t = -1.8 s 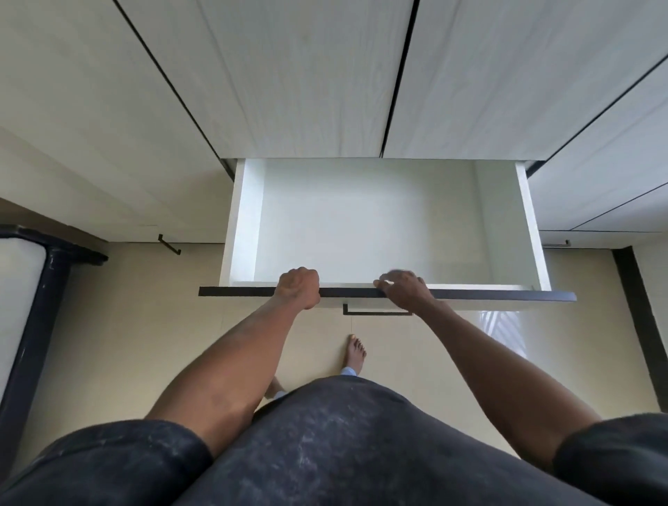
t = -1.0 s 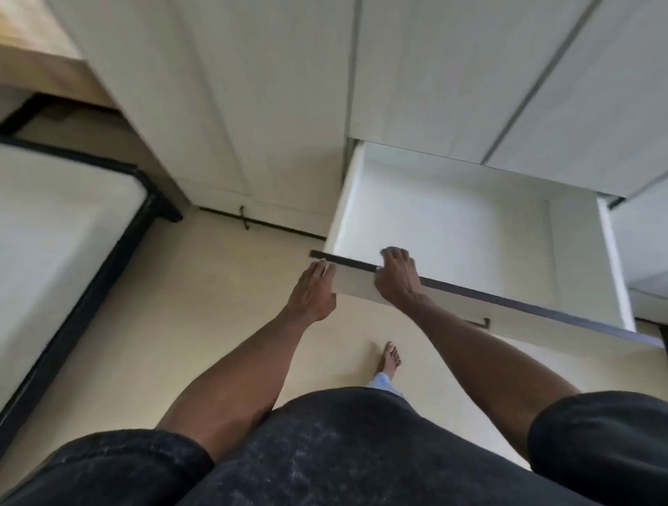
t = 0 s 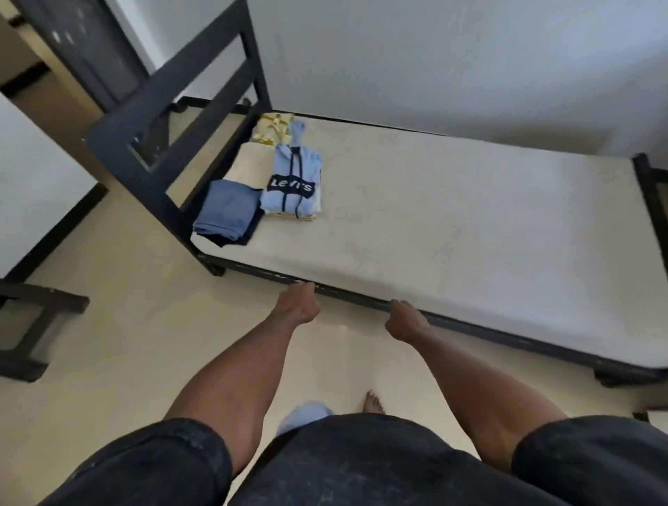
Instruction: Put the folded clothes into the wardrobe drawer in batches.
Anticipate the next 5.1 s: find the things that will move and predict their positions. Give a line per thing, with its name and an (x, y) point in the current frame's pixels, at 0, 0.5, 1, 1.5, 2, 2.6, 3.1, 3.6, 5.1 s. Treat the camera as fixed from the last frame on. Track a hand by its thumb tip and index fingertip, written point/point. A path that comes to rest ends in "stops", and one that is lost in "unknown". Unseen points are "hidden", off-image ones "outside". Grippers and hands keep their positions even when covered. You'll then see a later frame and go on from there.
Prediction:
folded blue Levi's hoodie stack: (292, 183) (292, 183) (293, 177) (298, 182) (304, 195) (309, 202) (372, 315) outside outside
left hand: (311, 302)/(310, 295) (286, 197)/(278, 193) (283, 173)/(273, 177) (290, 176)/(281, 181) (298, 188)/(291, 197) (303, 191)/(301, 202) (366, 300)/(368, 310) outside outside
right hand: (397, 320)/(394, 314) (351, 215)/(352, 216) (302, 171)/(316, 191) (299, 181)/(303, 186) (307, 188)/(311, 199) (313, 196)/(314, 212) (382, 324)/(376, 332) outside outside

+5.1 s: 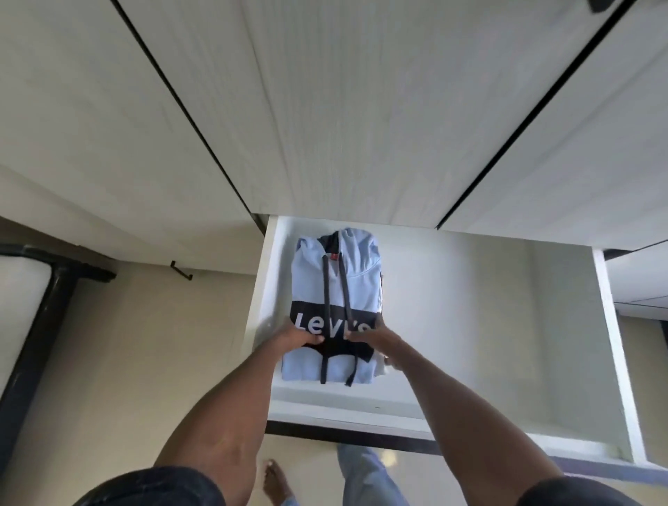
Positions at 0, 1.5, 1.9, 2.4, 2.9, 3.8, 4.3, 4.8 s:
left hand: (326, 342)/(312, 329) outside outside outside outside outside outside outside
right hand: (346, 339)/(359, 325) outside outside outside outside outside outside outside

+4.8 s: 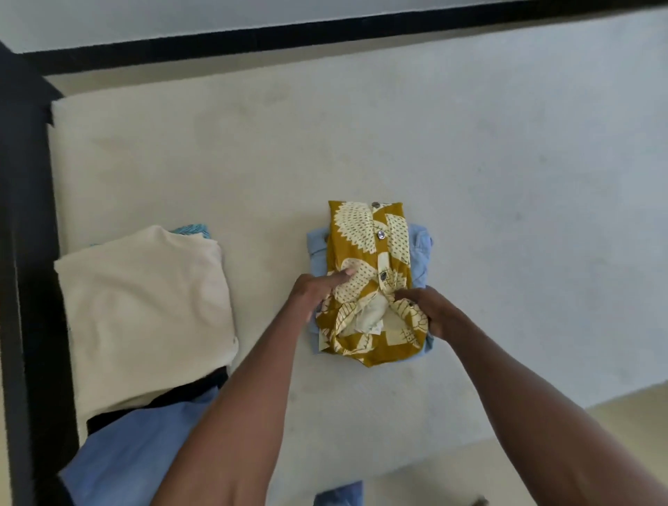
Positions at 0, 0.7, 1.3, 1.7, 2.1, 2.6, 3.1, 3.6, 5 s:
folded yellow patterned shirt stack: (371, 282) outside outside outside hidden hidden outside outside outside
left hand: (355, 269)/(332, 284) outside outside outside unknown
right hand: (390, 299)/(391, 295) outside outside outside unknown

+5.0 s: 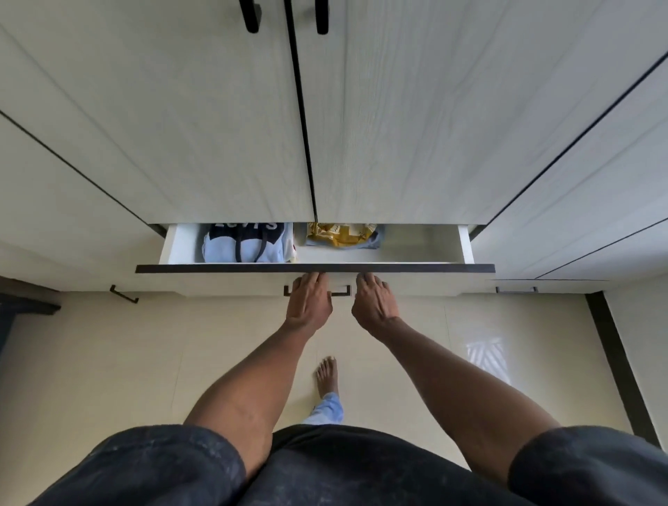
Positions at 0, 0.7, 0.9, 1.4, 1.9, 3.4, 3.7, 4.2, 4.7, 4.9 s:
white wardrobe drawer with black handle: (316, 263) (326, 248) (326, 245) (323, 227) stops
white wardrobe drawer with black handle: hidden (326, 269) (326, 269) (326, 269) (326, 269) (319, 276) (314, 298) (308, 332) (304, 348) (291, 361)
left hand: (325, 295)/(324, 283) (308, 270)/(307, 231) (304, 267)/(301, 230) (296, 374)/(285, 351) (230, 456)/(225, 430) (307, 308)/(308, 286) (299, 357)/(304, 336) (277, 396)/(275, 373) (267, 437)/(271, 405) (247, 452)/(246, 415)
right hand: (363, 296)/(360, 278) (354, 265)/(367, 236) (362, 260)/(365, 241) (340, 344)/(339, 340) (278, 418)/(279, 420) (323, 308)/(326, 290) (324, 360)/(321, 341) (319, 381)/(320, 379) (319, 429)/(322, 415) (304, 424)/(305, 412)

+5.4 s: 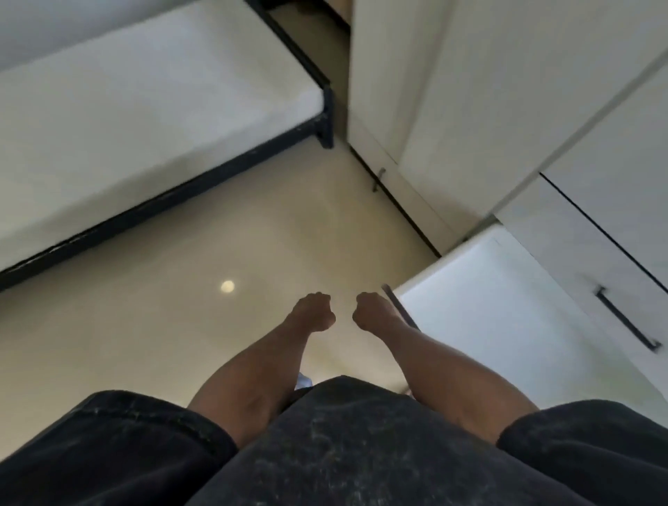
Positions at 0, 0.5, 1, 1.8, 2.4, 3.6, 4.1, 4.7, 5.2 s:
folded blue jeans stack: hidden outside outside outside outside (6, 248) (197, 278) (393, 309) (480, 313)
left hand: (325, 316)/(323, 301) (99, 290)/(105, 285) outside outside outside outside (164, 250)/(182, 263) (398, 276)/(386, 287) (487, 291)/(471, 295)
right hand: (362, 312)/(360, 312) (148, 244)/(149, 248) (3, 188)/(10, 194) outside outside outside/(26, 248) (188, 281)/(202, 290) (419, 317)/(403, 323) (513, 319)/(498, 327)

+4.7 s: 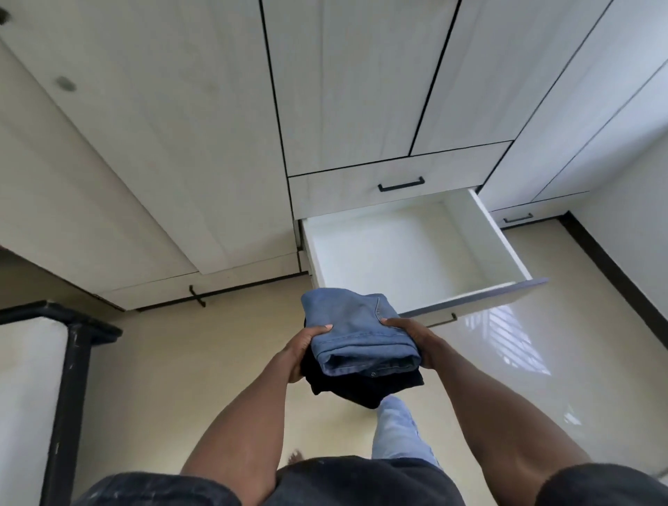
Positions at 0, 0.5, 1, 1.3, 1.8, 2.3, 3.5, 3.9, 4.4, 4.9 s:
folded blue jeans stack: (358, 342) (370, 265) (357, 282) stops
left hand: (338, 328)/(339, 342) (358, 257)/(355, 269) (355, 293)/(347, 282) (352, 289)/(345, 278) (239, 435)/(246, 427) outside unknown
right hand: (379, 324)/(376, 339) (384, 249)/(385, 261) (378, 287)/(367, 279) (378, 275)/(372, 269) (276, 381)/(268, 385) outside outside outside unknown

